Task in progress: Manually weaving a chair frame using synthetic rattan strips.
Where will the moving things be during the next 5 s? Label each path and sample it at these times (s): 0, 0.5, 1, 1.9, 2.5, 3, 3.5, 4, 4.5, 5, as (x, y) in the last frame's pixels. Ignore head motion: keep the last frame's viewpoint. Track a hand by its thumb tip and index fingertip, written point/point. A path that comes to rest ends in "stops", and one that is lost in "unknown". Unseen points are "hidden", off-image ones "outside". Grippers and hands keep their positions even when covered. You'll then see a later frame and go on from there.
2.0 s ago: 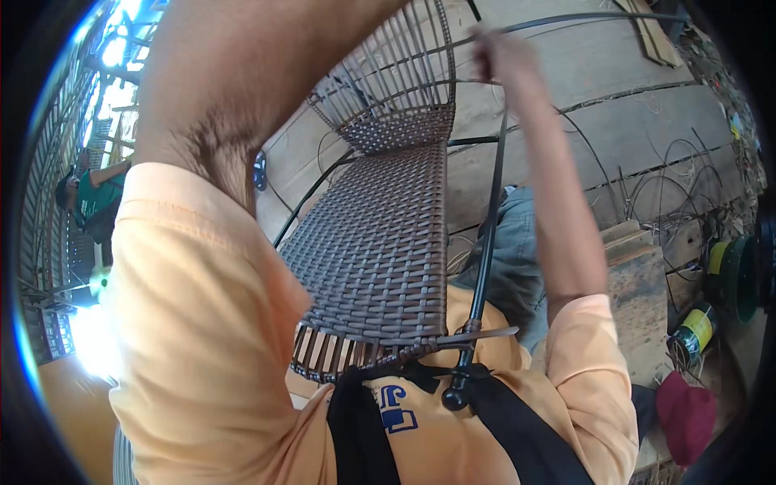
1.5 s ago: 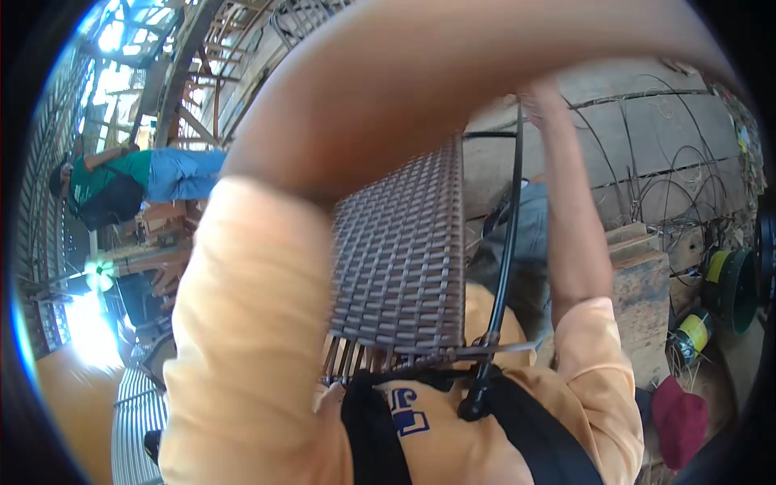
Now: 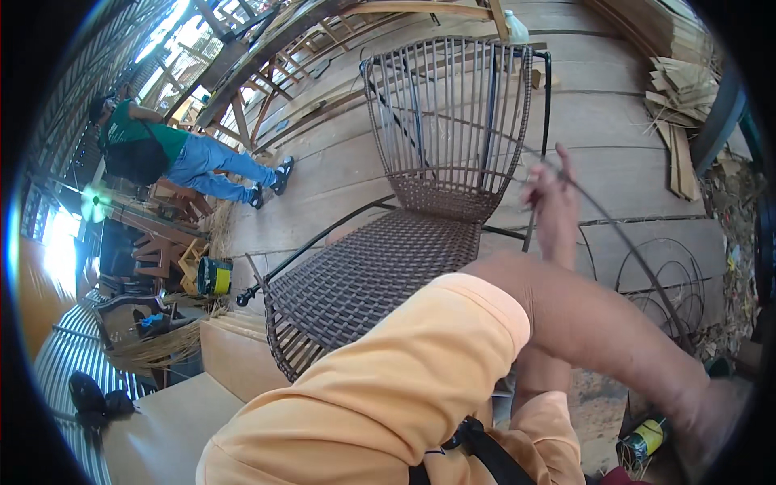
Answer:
brown woven chair with black metal frame: (430, 230) (430, 230) (430, 230) (417, 243) (406, 247) (406, 247) (394, 251) (389, 256) (385, 256) (391, 257)
long brown synthetic rattan strip: (582, 194) (589, 178) (608, 193) (549, 208) (503, 199) (523, 203) (521, 205) hidden hidden hidden
left hand: (706, 341)/(711, 325) (659, 262)/(649, 254) (484, 145)/(483, 137) (380, 176)/(387, 177) (379, 178)/(384, 178) (384, 174)/(385, 173) (407, 184)/(421, 172) (418, 185)/(431, 171) (417, 185)/(424, 178) (432, 204)/(434, 182)
right hand: (555, 164)/(549, 153) (633, 229)/(630, 219) unknown

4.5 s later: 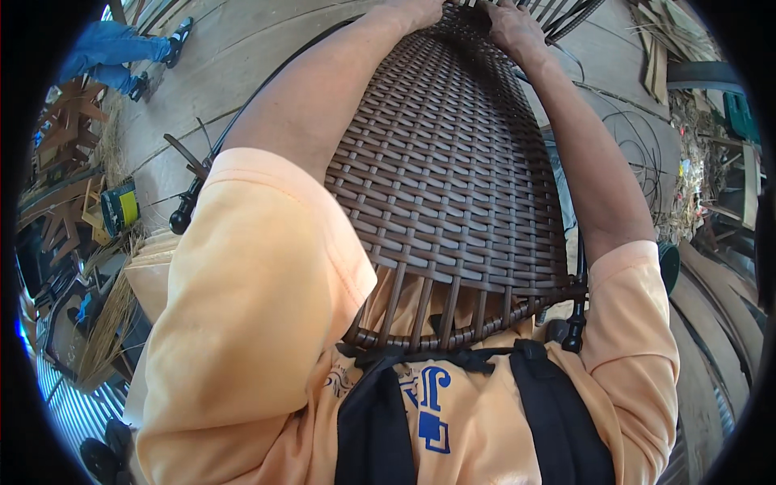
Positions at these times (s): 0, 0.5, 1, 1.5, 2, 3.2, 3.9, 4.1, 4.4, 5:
brown woven chair with black metal frame: (451, 79) (460, 84) (474, 87) (474, 82) (478, 86) (470, 88) (446, 64) (477, 63) (497, 20) outside
long brown synthetic rattan strip: hidden hidden hidden hidden (553, 53) (539, 46) (541, 53) (540, 52) (547, 47) (506, 11)
left hand: (443, 8)/(450, 2) (452, 33)/(456, 11) (463, 35)/(468, 18) (458, 17)/(458, 8) (498, 34)/(517, 18) (506, 51)/(527, 36) (439, 358)/(439, 310) (432, 338)/(402, 294) (271, 254)/(284, 188) unknown
right hand: (487, 19)/(489, 7) (474, 2)/outside outside (522, 32)/(508, 14) (552, 34)/(550, 31) (543, 46)/(545, 54) (546, 52)/(543, 44) (546, 46)/(541, 41) (548, 27)/(539, 23) (507, 11)/(500, 16)

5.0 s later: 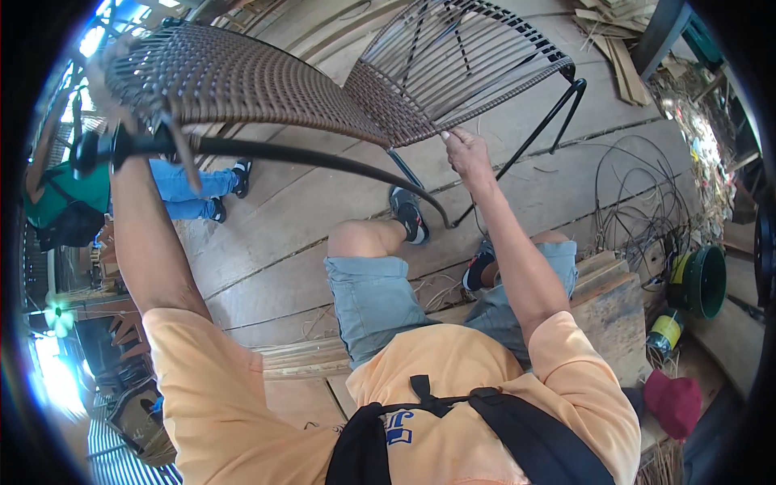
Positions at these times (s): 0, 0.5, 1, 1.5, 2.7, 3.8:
brown woven chair with black metal frame: (352, 109) (353, 135) (369, 126) (370, 129) (388, 118) (387, 129)
long brown synthetic rattan strip: (443, 133) (444, 154) (460, 160) (463, 181) (471, 197) (477, 176)
left hand: (105, 63)/(125, 52) (116, 85)/(144, 64) (415, 189)/(422, 185) (450, 161)/(460, 139) (479, 177)/(475, 158) (455, 207)/(451, 198)
right hand: (443, 134)/(440, 141) (459, 157)/(454, 159) (464, 168)/(463, 175) (469, 196)/(465, 205) (502, 156)/(507, 151) (461, 172)/(453, 173)

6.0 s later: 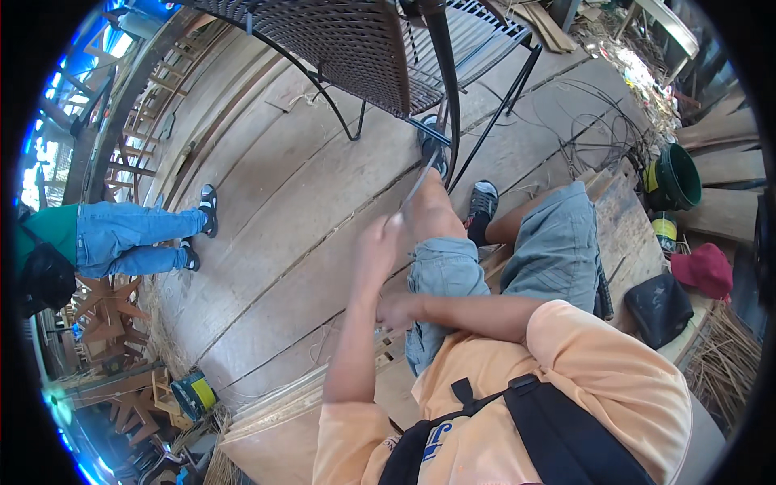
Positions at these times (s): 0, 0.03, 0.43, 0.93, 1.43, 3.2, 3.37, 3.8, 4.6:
long brown synthetic rattan strip: (412, 194) (396, 207) (373, 204) (355, 285) (375, 255) (368, 246) (362, 255) (362, 250) (354, 272)
left hand: (373, 236)/(372, 242) (375, 239)/(374, 247) (351, 240)/(362, 249) (319, 266)/(311, 266) (299, 364)/(291, 369) (327, 324)/(321, 330) (323, 310)/(320, 315) (328, 333)/(324, 342) (336, 311)/(333, 312)
right hand: (378, 324)/(361, 314) (380, 327)/(361, 315) (361, 318)/(355, 316) (358, 252)/(358, 257) (383, 181)/(378, 193) (407, 182)/(403, 184) (393, 224)/(390, 229) (401, 193)/(395, 196) (383, 241)/(384, 248)

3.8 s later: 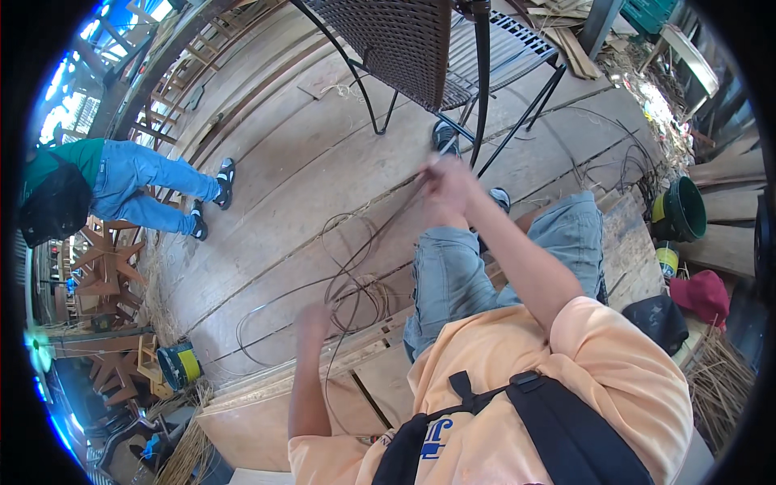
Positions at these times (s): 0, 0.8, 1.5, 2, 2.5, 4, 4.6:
long brown synthetic rattan strip: (382, 228) (369, 249) (361, 253) (406, 215) (407, 212) (372, 255) (407, 213)
left hand: (332, 306)/(325, 315) (344, 285)/(340, 286) (323, 325)/(316, 325) (383, 233)/(383, 249) (394, 237)/(398, 249) (326, 322)/(317, 326) (470, 102)/(487, 88)
right hand: (429, 179)/(423, 181) (403, 222)/(403, 230) (396, 221)/(393, 222) (384, 286)/(384, 283) (377, 323)/(372, 321) (463, 184)/(458, 188) (459, 118)/(455, 121)

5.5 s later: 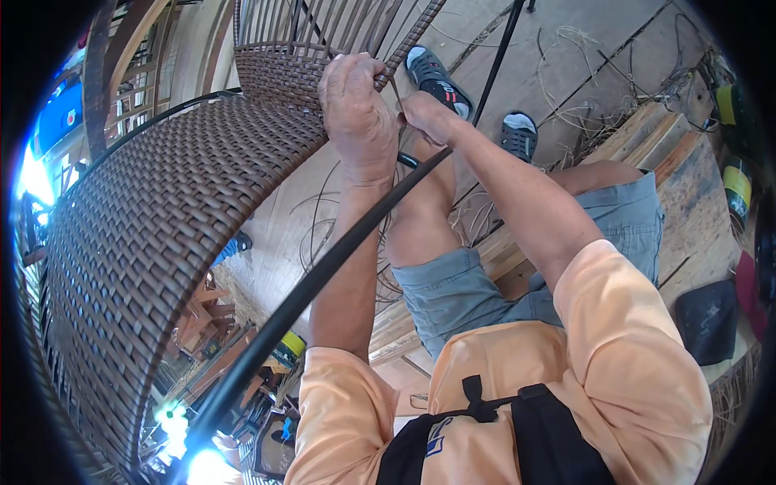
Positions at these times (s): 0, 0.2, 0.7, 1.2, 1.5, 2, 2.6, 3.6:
brown woven chair with black metal frame: (279, 115) (279, 113) (282, 127) (287, 115) (288, 123) (292, 109) (291, 111) (304, 145)
long brown synthetic rattan strip: (395, 95) (395, 98) (395, 131) (349, 78) (350, 80) (380, 71) (363, 73) (392, 105)
left hand: (364, 83)/(377, 66) (376, 85)/(387, 69) (359, 133)/(361, 105) (349, 103)/(370, 81) (349, 112)/(362, 92) (326, 108)/(355, 82) (350, 102)/(359, 90) (300, 114)/(307, 94)
right hand: (402, 119)/(403, 126) (404, 117)/(404, 117) (390, 81)/(391, 85) (360, 34)/(358, 43) (355, 34)/(356, 43) (408, 19)/(397, 19) (372, 56)/(359, 23) (425, 105)/(431, 106)

